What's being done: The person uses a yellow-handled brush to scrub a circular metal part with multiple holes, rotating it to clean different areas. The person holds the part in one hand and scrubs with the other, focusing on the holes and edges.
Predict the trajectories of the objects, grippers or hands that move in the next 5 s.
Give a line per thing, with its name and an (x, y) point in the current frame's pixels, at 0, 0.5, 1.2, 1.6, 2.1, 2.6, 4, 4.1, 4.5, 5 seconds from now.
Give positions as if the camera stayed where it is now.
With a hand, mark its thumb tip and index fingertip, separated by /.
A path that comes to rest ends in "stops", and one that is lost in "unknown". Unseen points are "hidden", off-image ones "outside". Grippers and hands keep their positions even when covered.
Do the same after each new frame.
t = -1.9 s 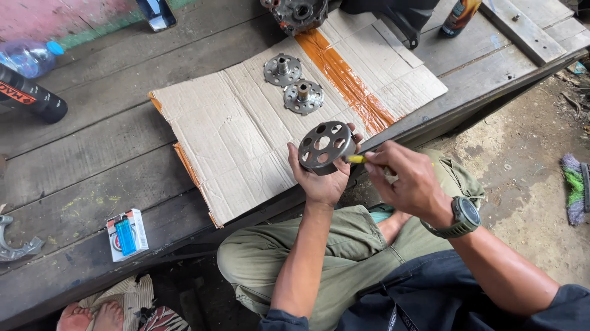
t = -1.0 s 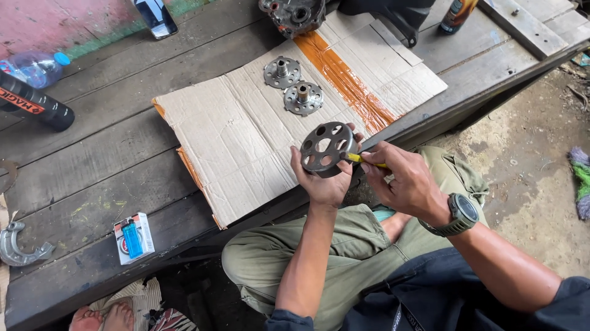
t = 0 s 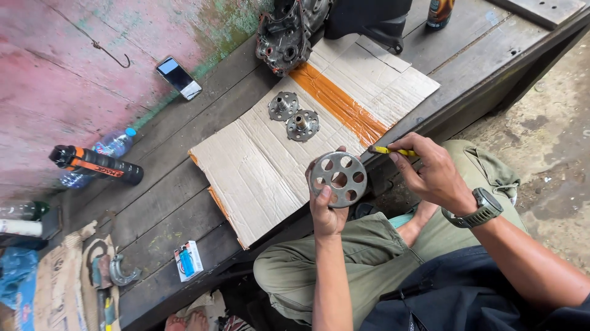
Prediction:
round metal drum with holes: (338, 179) (363, 191) (348, 170) (342, 150) (340, 149) (336, 147) (357, 136) (357, 138) (356, 143) (360, 149)
yellow-handled brush: (401, 152) (423, 160) (406, 154) (419, 143) (414, 139) (411, 142) (398, 152) (397, 152) (388, 158) (386, 164)
left hand: (327, 186)/(317, 158) (371, 204)/(357, 177) (356, 178)/(348, 153) (362, 167)/(340, 130) (311, 158)/(302, 139) (348, 170)/(317, 128) (360, 152)/(356, 124) (352, 146)/(357, 126) (350, 142)/(350, 125) (352, 142)/(361, 126)
right hand: (394, 154)/(390, 147) (408, 166)/(404, 160) (388, 165)/(386, 161) (401, 146)/(399, 139) (409, 140)/(407, 133) (412, 142)/(404, 135) (401, 159)/(395, 145) (401, 161)/(395, 148) (393, 165)/(386, 154) (390, 171)/(387, 164)

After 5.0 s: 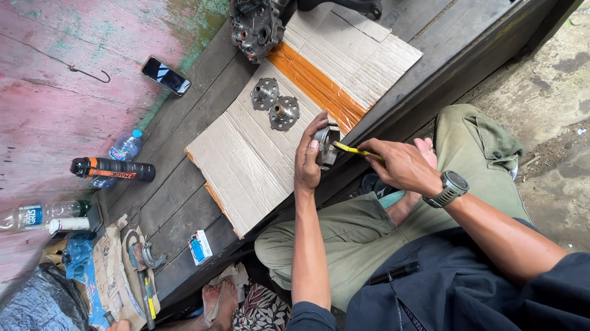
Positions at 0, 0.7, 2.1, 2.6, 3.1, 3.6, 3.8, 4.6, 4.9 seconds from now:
round metal drum with holes: (326, 145) (327, 146) (321, 151) (309, 153) (312, 157) (311, 162) stops
yellow-handled brush: (363, 153) (354, 162) (351, 157) (347, 160) (347, 168) (351, 159) (349, 163) (350, 171) (351, 160)
left hand: (316, 140)/(327, 120) (311, 139)/(329, 125) (307, 145)/(326, 129) (300, 155)/(317, 137) (301, 159)/(314, 136) (301, 161)/(316, 147) stops
right hand: (367, 160)/(364, 152) (364, 173)/(363, 170) (362, 168)/(360, 163) (357, 169)/(358, 168) (355, 174)/(354, 176) (359, 170)/(359, 168) (357, 171)/(359, 170) (358, 178)/(361, 178) (361, 171)/(362, 170)

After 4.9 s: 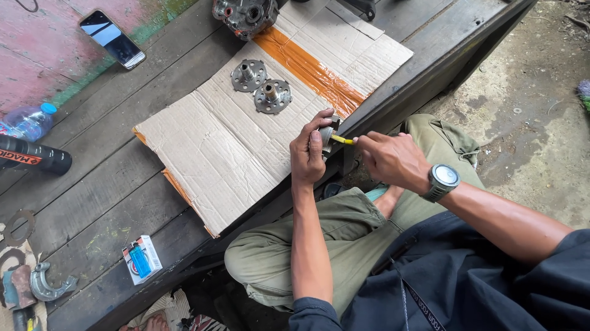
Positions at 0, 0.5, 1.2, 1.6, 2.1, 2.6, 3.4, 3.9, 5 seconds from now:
round metal drum with holes: (327, 134) (328, 134) (307, 126) (308, 130) (308, 133) stops
yellow-handled brush: (356, 143) (350, 154) (342, 143) (337, 141) (332, 151) (333, 143) (332, 145) (333, 143) (330, 150)
left hand: (314, 132)/(331, 121) (315, 131)/(332, 121) (296, 132)/(301, 131) (303, 136)/(304, 108) (295, 131)/(310, 117) stops
right hand: (366, 154)/(367, 153) (358, 163)/(358, 161) (351, 149)/(352, 148) (347, 150)/(348, 148) (341, 155)/(339, 156) (342, 152)/(339, 149) (341, 156)/(340, 151) (343, 155)/(339, 151) (338, 161)/(337, 156)

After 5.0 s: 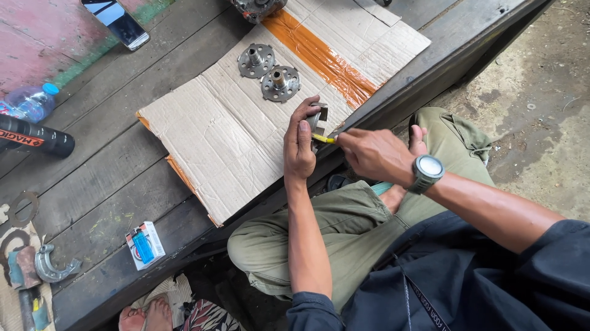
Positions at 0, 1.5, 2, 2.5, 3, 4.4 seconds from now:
yellow-handled brush: (338, 142) (340, 135) (344, 129) (359, 136) (347, 140) (338, 141)
left hand: (301, 121)/(318, 107) (302, 121)/(317, 107) (303, 121)/(318, 107) (302, 124)/(317, 109) (309, 124)/(313, 97) (294, 126)/(316, 116)
right hand: (347, 153)/(345, 148) (348, 145)/(350, 142) (354, 140)/(349, 139) (367, 144)/(367, 142) (353, 145)/(351, 143) (348, 149)/(348, 146)

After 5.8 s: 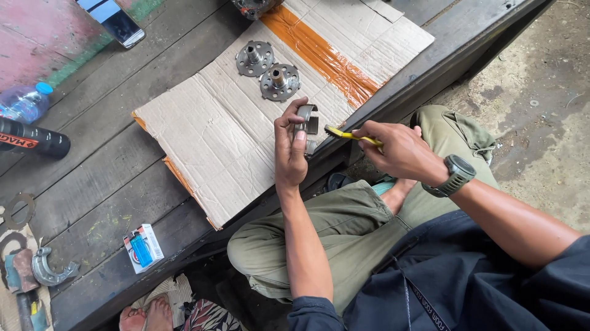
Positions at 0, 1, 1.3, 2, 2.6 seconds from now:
yellow-handled brush: (358, 138) (332, 150) (330, 153) (333, 151) (335, 155)
left hand: (301, 130)/(302, 123) (291, 129)/(313, 117) (288, 128)/(311, 117) (291, 130)/(311, 114) (292, 132)/(311, 117)
right hand: (364, 145)/(361, 141) (342, 159)/(340, 157) (340, 161)/(339, 160) (345, 159)/(345, 157) (342, 161)/(341, 160)

